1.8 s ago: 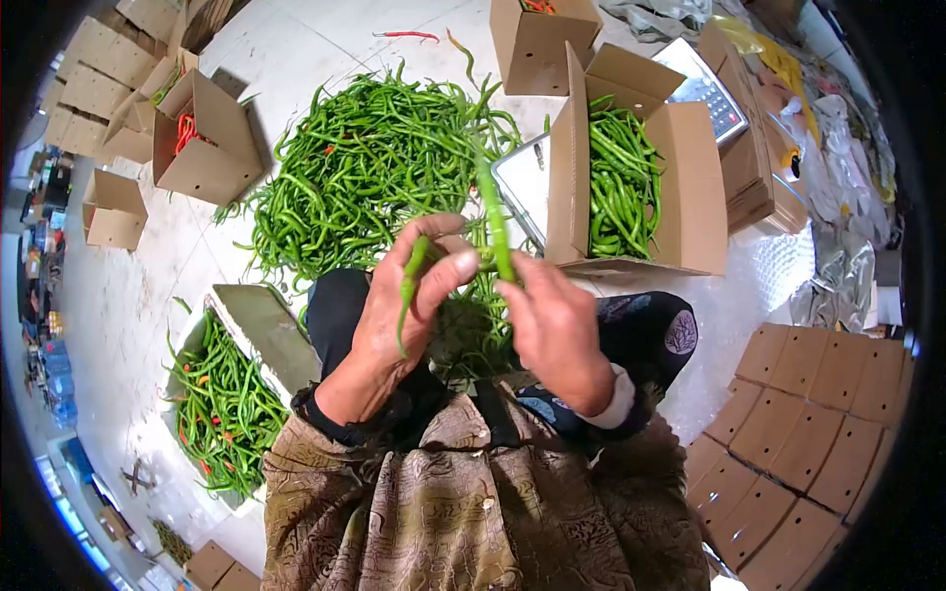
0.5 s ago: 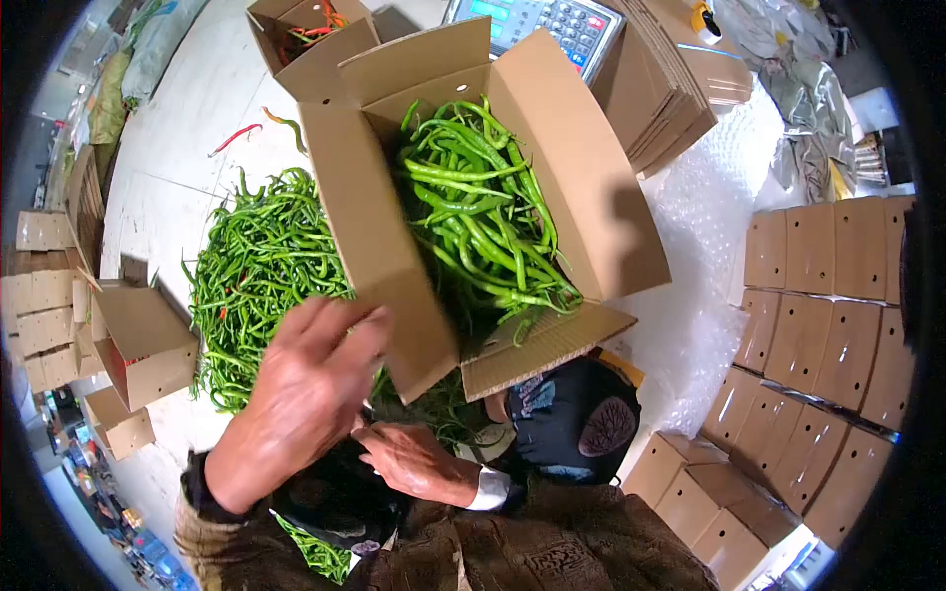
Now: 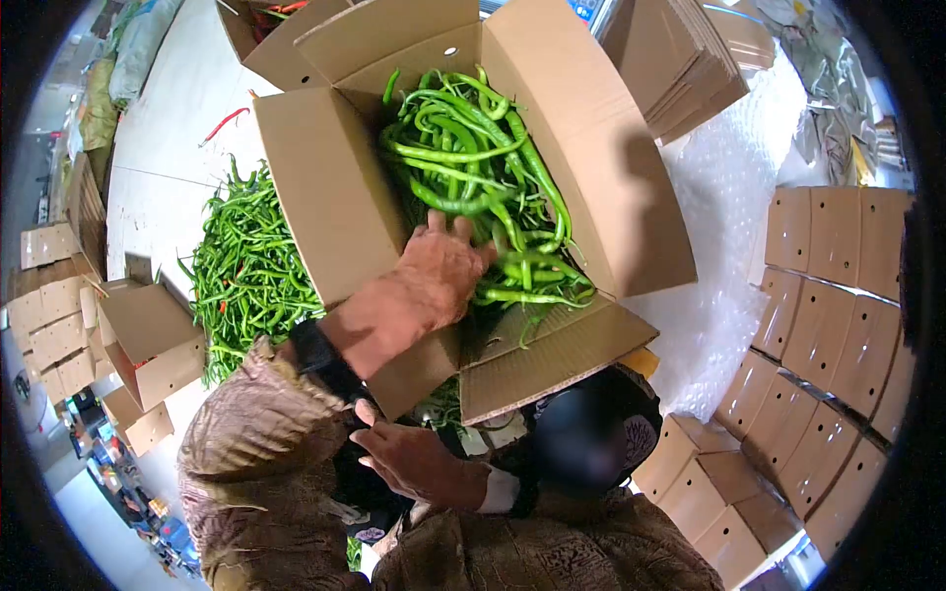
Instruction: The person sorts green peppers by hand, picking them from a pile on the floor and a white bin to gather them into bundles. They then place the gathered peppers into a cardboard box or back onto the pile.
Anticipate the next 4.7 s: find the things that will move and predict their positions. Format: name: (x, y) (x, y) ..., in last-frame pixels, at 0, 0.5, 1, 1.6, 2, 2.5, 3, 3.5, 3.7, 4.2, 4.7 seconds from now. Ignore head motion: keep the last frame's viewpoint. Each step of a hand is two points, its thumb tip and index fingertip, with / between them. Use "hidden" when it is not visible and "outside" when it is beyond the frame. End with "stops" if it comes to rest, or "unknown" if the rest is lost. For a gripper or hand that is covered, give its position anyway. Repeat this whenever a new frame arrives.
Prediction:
long curved green pepper: hidden hidden hidden hidden (480, 146) (247, 95) (114, 387) hidden hidden hidden hidden
left hand: (445, 273)/(485, 236) (425, 288)/(451, 253) (428, 341)/(455, 290) (306, 402)/(311, 361) (484, 187)/(488, 175) (248, 225)/(280, 170) (154, 442)/(160, 415) (271, 563)/(266, 559) (275, 498)/(272, 487) (393, 403)/(396, 388) (355, 382)/(352, 374)
right hand: (366, 463)/(362, 438) (366, 459)/(357, 433) (372, 453)/(368, 434) (371, 458)/(362, 435) (376, 464)/(376, 446) (366, 460)/(360, 439) (368, 448)/(362, 431) (395, 390)/(398, 375) (405, 362)/(409, 349) (426, 341)/(433, 327) (407, 320)/(414, 303)

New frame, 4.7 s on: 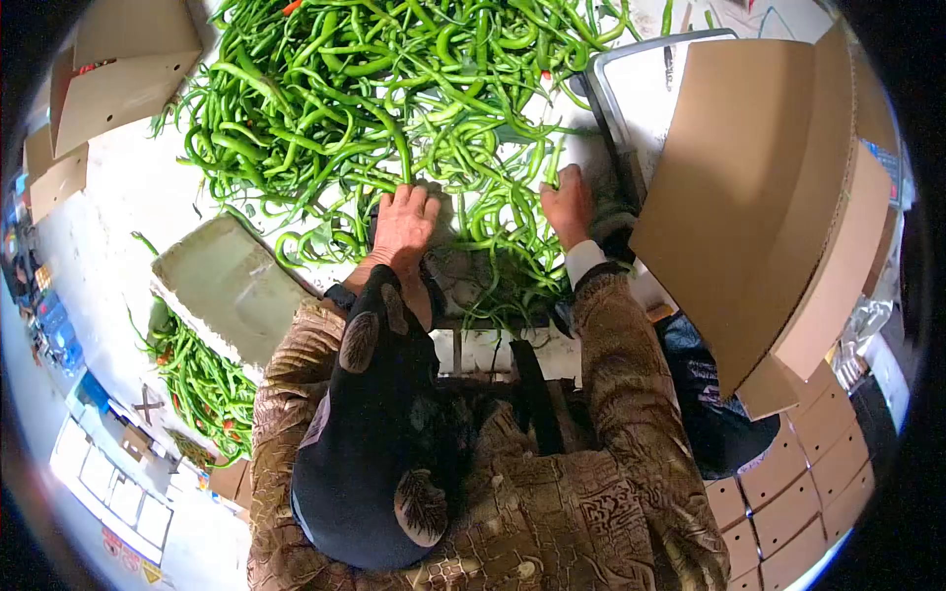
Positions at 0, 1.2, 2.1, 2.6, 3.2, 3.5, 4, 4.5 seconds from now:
bunch of green peppers: hidden hidden (476, 27) (384, 94) (398, 137) (375, 116) (397, 119) (364, 125)
handful of green peppers: hidden hidden hidden (479, 70) (484, 117) (517, 117) (509, 147) (535, 115)
left hand: (431, 220)/(432, 208) (438, 78)/(427, 28) (507, 52)/(479, 27) (407, 125)/(406, 103) (418, 165)/(421, 145) (407, 158)/(409, 137) (420, 155)/(416, 136) (382, 138)/(389, 125)
right hand: (544, 186)/(564, 175) (529, 96)/(545, 85) (538, 82)/(535, 40) (467, 94)/(465, 68) (495, 127)/(488, 99) (514, 134)/(507, 113) (504, 154)/(501, 151) (543, 128)/(535, 118)

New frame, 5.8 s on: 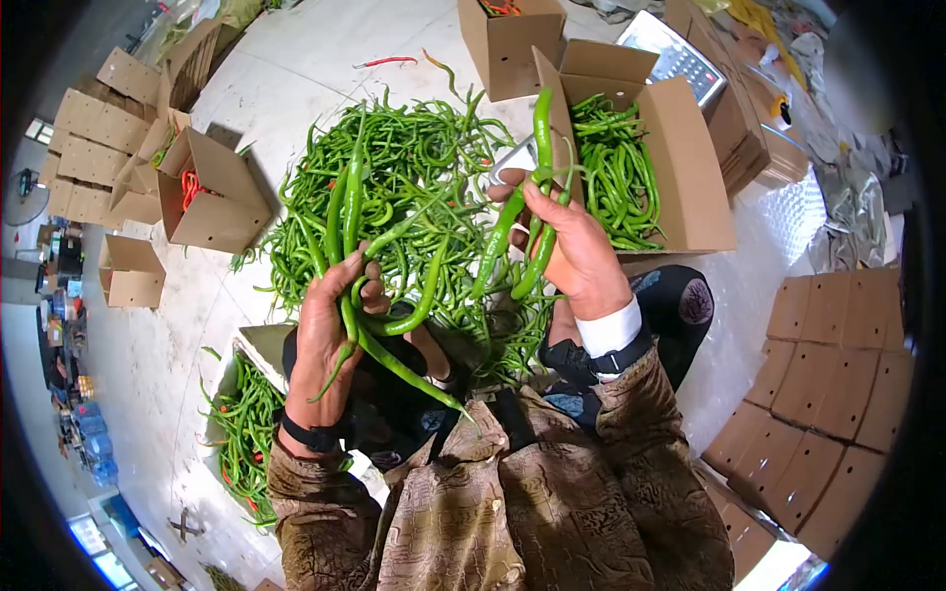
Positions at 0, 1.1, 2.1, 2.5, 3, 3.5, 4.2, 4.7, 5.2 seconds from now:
bunch of green peppers: (358, 259) (398, 277) (458, 288) (450, 316) (443, 312) (411, 296) (474, 288) (477, 309) (490, 318)
handful of green peppers: (529, 207) (579, 252) (727, 191) hidden hidden hidden hidden hidden hidden
left hand: (352, 257)/(367, 250) (400, 282)/(410, 271) (473, 324)/(465, 312) (466, 331)/(465, 327) (457, 330)/(458, 324) (420, 315)/(431, 301) (333, 309)/(355, 292) (253, 405)/(240, 382) (492, 335)/(487, 294)
right hand: (532, 185)/(507, 177) (616, 268)/(596, 213) (741, 152)/(727, 131) (672, 182)/(689, 144) (524, 338)/(541, 324) (497, 352)/(487, 316) (490, 248)/(474, 242) (496, 276)/(477, 264) (491, 320)/(470, 307)

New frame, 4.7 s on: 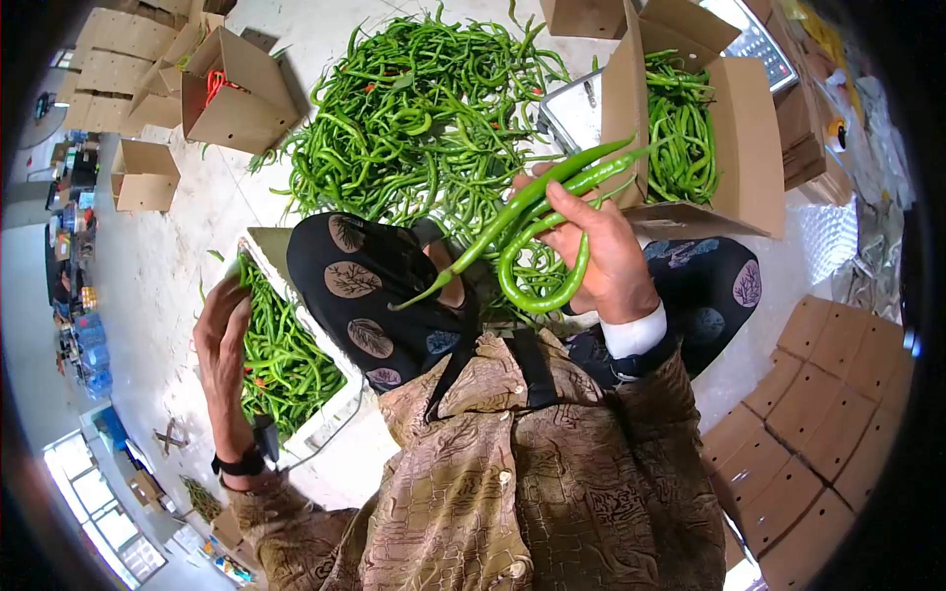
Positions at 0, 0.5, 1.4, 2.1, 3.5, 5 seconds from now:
bunch of green peppers: (529, 222) (542, 236) (530, 227) (598, 203) hidden hidden
left hand: (246, 307)/(236, 279) (542, 256)/(541, 209) (534, 246)/(543, 211) (540, 210)/(588, 174) (375, 220)/(385, 214) (455, 118)/(458, 111)
right hand: (559, 187)/(538, 172) (547, 237)/(521, 219) (599, 191)/(576, 168) (623, 215)/(611, 175) (539, 204)/(529, 204) (551, 168)/(560, 169)

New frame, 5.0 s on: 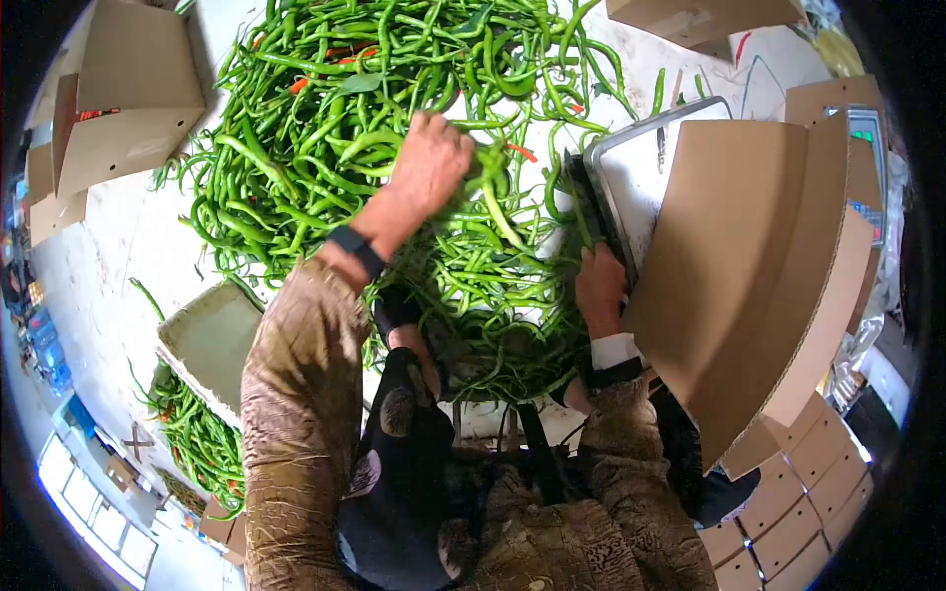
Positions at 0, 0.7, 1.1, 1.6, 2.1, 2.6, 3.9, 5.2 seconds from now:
bundle of green peppers: (587, 229) (614, 244) (595, 250) (613, 250) (604, 265) (620, 273) (592, 307) (555, 260)
pale green pepper: (498, 210) (498, 210) (540, 219) (605, 260) (607, 271) (637, 295) hidden hidden
left hand: (449, 158)/(455, 144) (515, 263)/(518, 239) (509, 223)/(528, 200) (587, 259)/(576, 270) (554, 190)/(546, 182) (517, 222)/(514, 212) (513, 354)/(509, 348) (520, 280)/(503, 262)
right hand: (580, 252)/(591, 252) (592, 258)/(608, 245) (566, 274)/(573, 267) (580, 280)/(592, 258) (583, 291)/(582, 271) (609, 296)/(603, 272) (571, 326)/(576, 319) (537, 280)/(528, 277)

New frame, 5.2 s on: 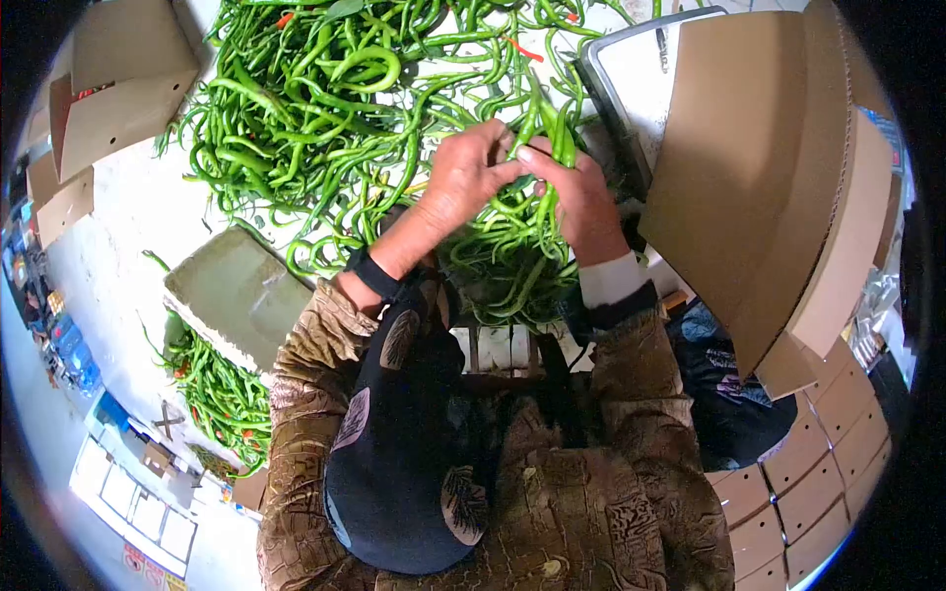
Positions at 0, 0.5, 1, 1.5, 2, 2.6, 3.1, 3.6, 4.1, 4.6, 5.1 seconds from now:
bundle of green peppers: (553, 136) (595, 170) (598, 173) (628, 178) (679, 221) (608, 228) (593, 225) (546, 236) (551, 239) (527, 247) (520, 246)
curled green pepper: hidden (473, 159) (513, 164) (592, 169) (639, 198) hidden hidden hidden hidden hidden hidden
left hand: (521, 169)/(502, 151) (482, 210)/(497, 189) (490, 192)/(501, 176) (476, 249)/(484, 213) (494, 261)/(511, 245) (487, 256)/(497, 242) (430, 196)/(420, 186) (508, 279)/(508, 261) (316, 239)/(309, 231) (316, 268)/(299, 264) (319, 277)/(302, 267)
right hand: (535, 155)/(527, 158) (584, 173)/(579, 169) (572, 197)/(566, 178) (611, 182)/(615, 159) (663, 228)/(664, 202) (582, 243)/(588, 222) (567, 240)/(580, 220) (529, 237)/(536, 213) (539, 238)/(550, 214) (525, 247)/(539, 219) (523, 252)/(535, 223)

